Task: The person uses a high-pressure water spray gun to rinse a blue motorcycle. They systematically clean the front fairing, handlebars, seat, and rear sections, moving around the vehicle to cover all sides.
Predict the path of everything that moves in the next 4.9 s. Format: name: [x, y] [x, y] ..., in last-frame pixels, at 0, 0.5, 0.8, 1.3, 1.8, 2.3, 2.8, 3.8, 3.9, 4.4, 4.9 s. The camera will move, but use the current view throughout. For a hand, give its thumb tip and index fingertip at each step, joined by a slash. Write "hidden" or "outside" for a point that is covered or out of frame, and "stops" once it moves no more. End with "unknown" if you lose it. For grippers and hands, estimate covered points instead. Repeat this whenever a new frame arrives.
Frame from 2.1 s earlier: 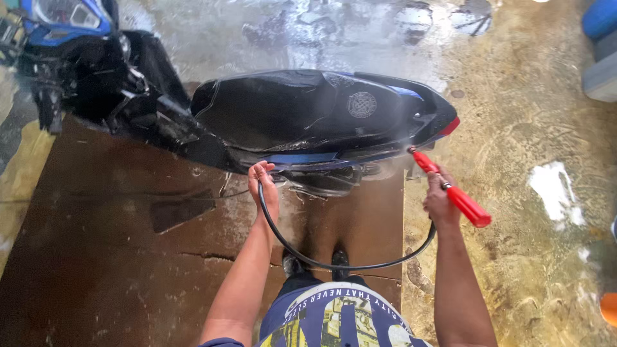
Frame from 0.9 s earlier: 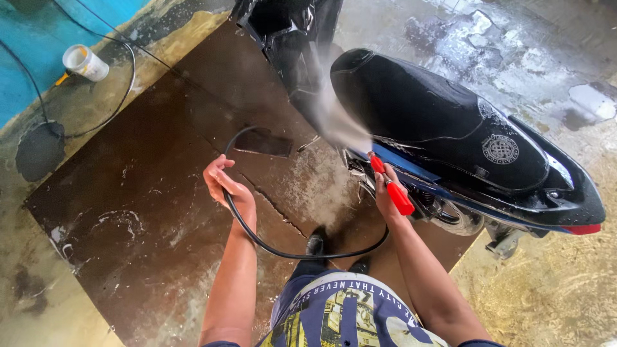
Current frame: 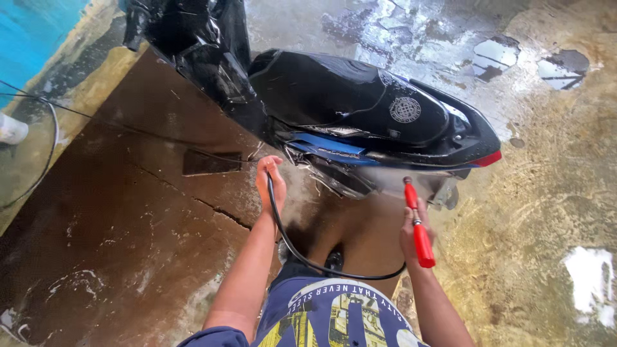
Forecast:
red spray gun: [416, 221] [334, 188] [264, 154] [256, 156] [301, 184] [351, 220] [389, 227] [449, 249] [477, 255] [594, 253] [534, 234]
black hose: [323, 270] [268, 261] [200, 238] [193, 230] [237, 246] [292, 285] [315, 297] [338, 272] [348, 271] [446, 302] [455, 305]
left hand: [269, 160]/[278, 163] [203, 154]/[218, 154] [122, 153]/[143, 149] [133, 138]/[153, 139] [189, 143]/[202, 146] [252, 175]/[261, 177] [285, 184]/[293, 186] [357, 154]/[356, 161] [370, 154]/[367, 161] [451, 176]/[436, 166] [452, 212]/[445, 199]
right hand: [408, 209]/[421, 198] [320, 183]/[325, 168] [246, 146]/[250, 126] [243, 152]/[247, 137] [291, 182]/[296, 169] [342, 218]/[346, 204] [379, 222]/[386, 210] [440, 231]/[449, 221] [465, 232]/[472, 222] [574, 234]/[570, 219] [521, 223]/[519, 213]

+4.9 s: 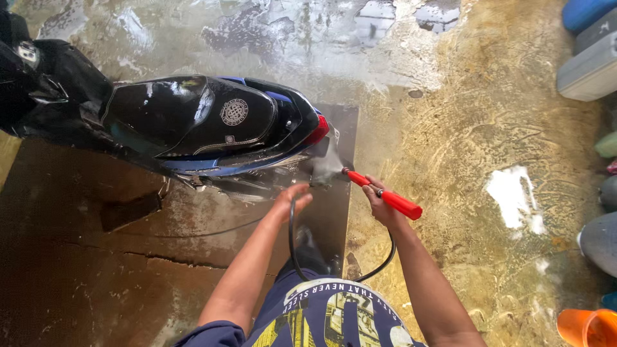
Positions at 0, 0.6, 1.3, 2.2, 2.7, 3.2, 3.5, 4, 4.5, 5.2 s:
red spray gun: [380, 193] [365, 144] [357, 119] [360, 118] [362, 118] [376, 116] [375, 141] [344, 180] [269, 231] [231, 199]
black hose: [333, 283] [334, 238] [346, 225] [383, 224] [381, 225] [387, 225] [393, 238] [365, 266] [280, 336] [232, 314]
left hand: [310, 196]/[305, 185] [327, 172]/[322, 165] [321, 173]/[314, 168] [322, 177]/[310, 169] [322, 176]/[310, 169] [321, 173]/[303, 166] [318, 176]/[298, 169] [286, 209]/[270, 203] [215, 256]/[215, 249] [156, 230]/[173, 230]
right hand: [365, 187]/[366, 177] [353, 143]/[355, 134] [348, 121]/[344, 117] [353, 121]/[347, 116] [351, 123]/[346, 123] [363, 120]/[355, 110] [364, 146]/[354, 135] [332, 185]/[324, 170] [255, 235]/[252, 217] [215, 200]/[216, 184]

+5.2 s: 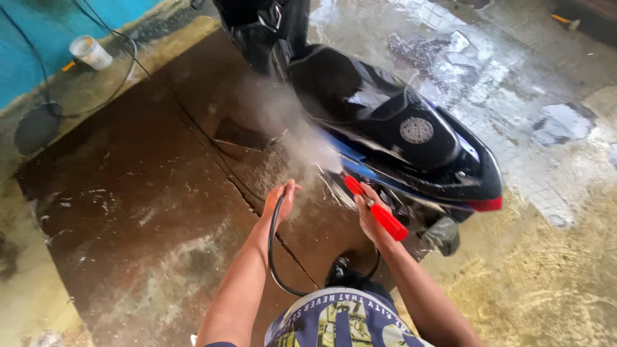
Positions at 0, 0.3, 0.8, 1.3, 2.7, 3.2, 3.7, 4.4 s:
red spray gun: [371, 203] [360, 175] [336, 177] [359, 262] [380, 239] [359, 226] [386, 225] [384, 216]
black hose: [299, 294] [290, 251] [255, 226] [263, 258] [315, 226] [305, 220] [301, 211] [294, 206]
left hand: [292, 181]/[298, 188] [286, 146]/[293, 155] [285, 136]/[283, 150] [312, 184]/[313, 181] [357, 175]/[358, 170] [355, 163]/[353, 162] [343, 143]/[356, 142] [342, 137]/[354, 135]
right hand: [358, 195]/[368, 182] [344, 164]/[351, 149] [327, 162]/[340, 150] [358, 246]/[373, 245] [374, 226]/[384, 220] [355, 213]/[366, 206] [391, 221]/[397, 208] [387, 208]/[391, 199]

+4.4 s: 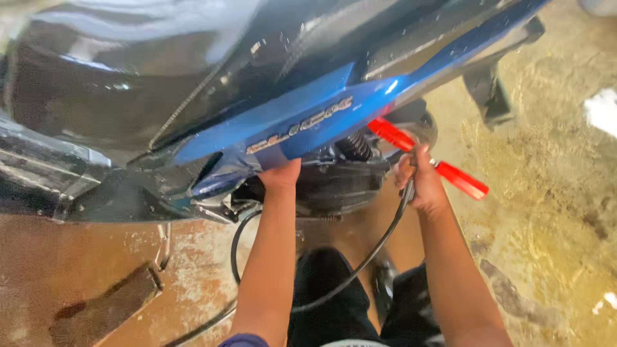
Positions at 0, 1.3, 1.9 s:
red spray gun: [430, 161] [438, 206] [380, 190]
black hose: [308, 307] [326, 308] [318, 295]
left hand: [249, 142]/[261, 121] [293, 140]/[295, 129] [239, 131]/[246, 115]
right hand: [426, 145]/[403, 134] [424, 196]/[409, 174] [360, 176]/[351, 159]

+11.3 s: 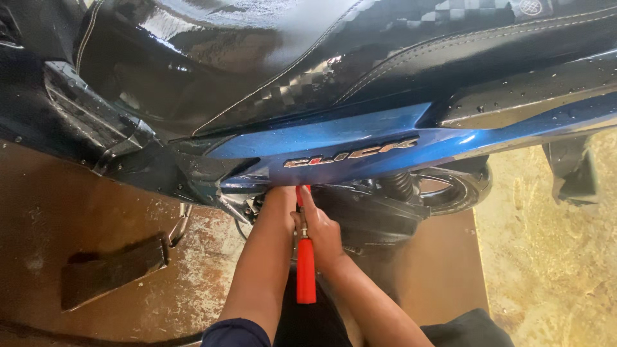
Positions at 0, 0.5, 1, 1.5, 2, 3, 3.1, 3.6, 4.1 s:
red spray gun: [305, 237] [307, 234] [361, 230] [385, 218] [335, 215] [448, 264] [480, 282] [462, 226] [458, 218]
black hose: [239, 229] [237, 231] [224, 300] [330, 324] [315, 344] outside outside [352, 318] [354, 298]
right hand: [294, 215]/[305, 185] [295, 212]/[307, 183] [344, 208]/[343, 186] [358, 203]/[351, 184] [309, 214]/[308, 191] [420, 242]/[420, 213] [457, 252]/[452, 222] [494, 227]/[457, 194] [486, 225]/[458, 197]

